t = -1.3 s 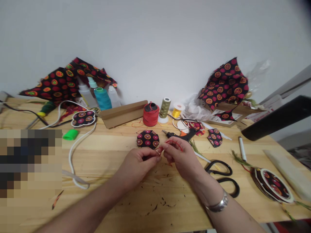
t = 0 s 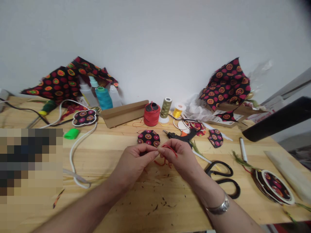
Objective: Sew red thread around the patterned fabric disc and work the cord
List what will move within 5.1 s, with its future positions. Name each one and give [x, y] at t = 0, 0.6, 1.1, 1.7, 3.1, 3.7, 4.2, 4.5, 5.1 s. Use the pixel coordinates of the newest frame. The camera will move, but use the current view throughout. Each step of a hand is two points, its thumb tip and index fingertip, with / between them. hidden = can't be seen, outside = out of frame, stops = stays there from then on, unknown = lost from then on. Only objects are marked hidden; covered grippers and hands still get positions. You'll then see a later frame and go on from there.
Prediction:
short red cord: [163, 151] [162, 151] [162, 151] [160, 150] [154, 151] [158, 150] [160, 149] [160, 148] [161, 151]
left hand: [160, 151]/[163, 153] [159, 153]/[163, 152] [162, 152]/[163, 154] [159, 149]/[158, 150] [155, 145]/[155, 148] [158, 147]/[158, 150] [159, 148]/[160, 150] stops
right hand: [158, 148]/[162, 152] [156, 149]/[161, 153] [158, 148]/[162, 152] [160, 145]/[157, 148] [161, 151]/[154, 148] [162, 145]/[161, 146] stops

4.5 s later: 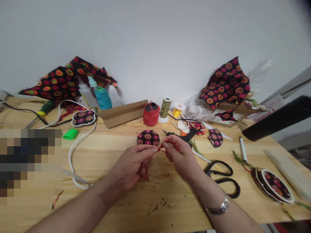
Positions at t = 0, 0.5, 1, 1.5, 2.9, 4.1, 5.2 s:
left hand: [159, 148]/[159, 151] [159, 150]/[160, 152] [159, 149]/[160, 153] [158, 148]/[161, 152] [159, 149]/[160, 151] [158, 148]/[160, 151] [163, 155]/[165, 160]
right hand: [163, 143]/[162, 146] [161, 144]/[161, 145] [160, 142]/[158, 144] [158, 145]/[159, 150] [163, 138]/[160, 147] [157, 145]/[161, 152] [163, 142]/[165, 150]

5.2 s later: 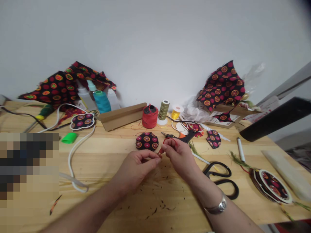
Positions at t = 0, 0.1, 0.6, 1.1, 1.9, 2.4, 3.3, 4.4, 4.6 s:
short red cord: [160, 153] [160, 153] [160, 153] [161, 152] [159, 152] [157, 152] [150, 154] [157, 153] [159, 152]
left hand: [161, 158]/[163, 162] [162, 159]/[163, 163] [151, 151]/[152, 156] [159, 155]/[163, 148] [158, 153]/[159, 157] [156, 150]/[157, 153] [152, 147]/[151, 151] [158, 151]/[158, 155] [158, 151]/[158, 156]
right hand: [162, 145]/[164, 152] [161, 145]/[164, 152] [161, 144]/[165, 150] [158, 148]/[162, 154] [155, 151]/[160, 155] [158, 150]/[155, 150] [151, 168]/[150, 178] [156, 148]/[159, 153] [157, 147]/[161, 153]

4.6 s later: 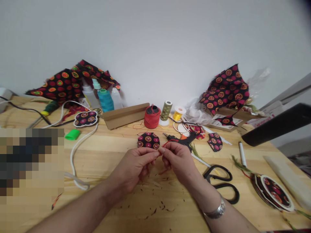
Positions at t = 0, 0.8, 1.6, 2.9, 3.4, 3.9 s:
left hand: [160, 152]/[160, 156] [160, 152]/[160, 156] [159, 152]/[160, 158] [160, 159]/[163, 165] [161, 155]/[163, 147] [160, 153]/[160, 154]

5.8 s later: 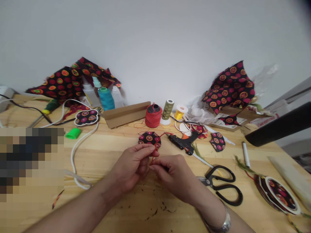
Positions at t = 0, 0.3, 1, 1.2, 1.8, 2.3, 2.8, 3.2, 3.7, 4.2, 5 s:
short red cord: [155, 154] [155, 155] [161, 149] [162, 149] [163, 149] [163, 150] [162, 150] [163, 153] [163, 155] [167, 152] [166, 152]
left hand: [156, 147]/[156, 152] [156, 148]/[154, 151] [160, 152]/[160, 155] [160, 152]/[160, 155] [161, 152]/[161, 155] [160, 152]/[160, 156] [159, 151]/[160, 154] [164, 159]/[165, 164] [163, 159]/[166, 163] [151, 148]/[155, 151] [161, 154]/[165, 153]
right hand: [153, 166]/[148, 174] [154, 166]/[158, 180] [158, 150]/[161, 151] [160, 149]/[161, 151] [160, 149]/[161, 153] [159, 151]/[161, 154] [166, 145]/[166, 148] [164, 146]/[165, 151] [165, 146]/[167, 150] [165, 145]/[167, 149] [161, 150]/[163, 154]

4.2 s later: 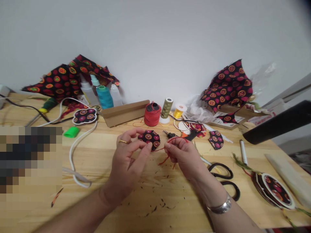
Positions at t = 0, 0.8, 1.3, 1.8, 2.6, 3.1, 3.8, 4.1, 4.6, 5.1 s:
short red cord: [166, 150] [165, 150] [163, 151] [159, 149] [152, 151] [152, 150] [161, 152] [161, 150] [161, 149] [161, 147]
left hand: [150, 146]/[154, 149] [160, 152]/[164, 150] [160, 153]/[162, 155] [158, 149]/[158, 152] [154, 145]/[155, 148] [155, 146]/[155, 147] [161, 152]/[163, 155] [161, 151]/[161, 153] stops
right hand: [164, 143]/[166, 147] [160, 148]/[162, 152] [157, 150]/[161, 153] [161, 146]/[159, 152] [154, 165]/[153, 173] [164, 145]/[163, 145] [160, 146]/[163, 150] [162, 145]/[165, 151] [160, 145]/[162, 151] [158, 147]/[161, 151]

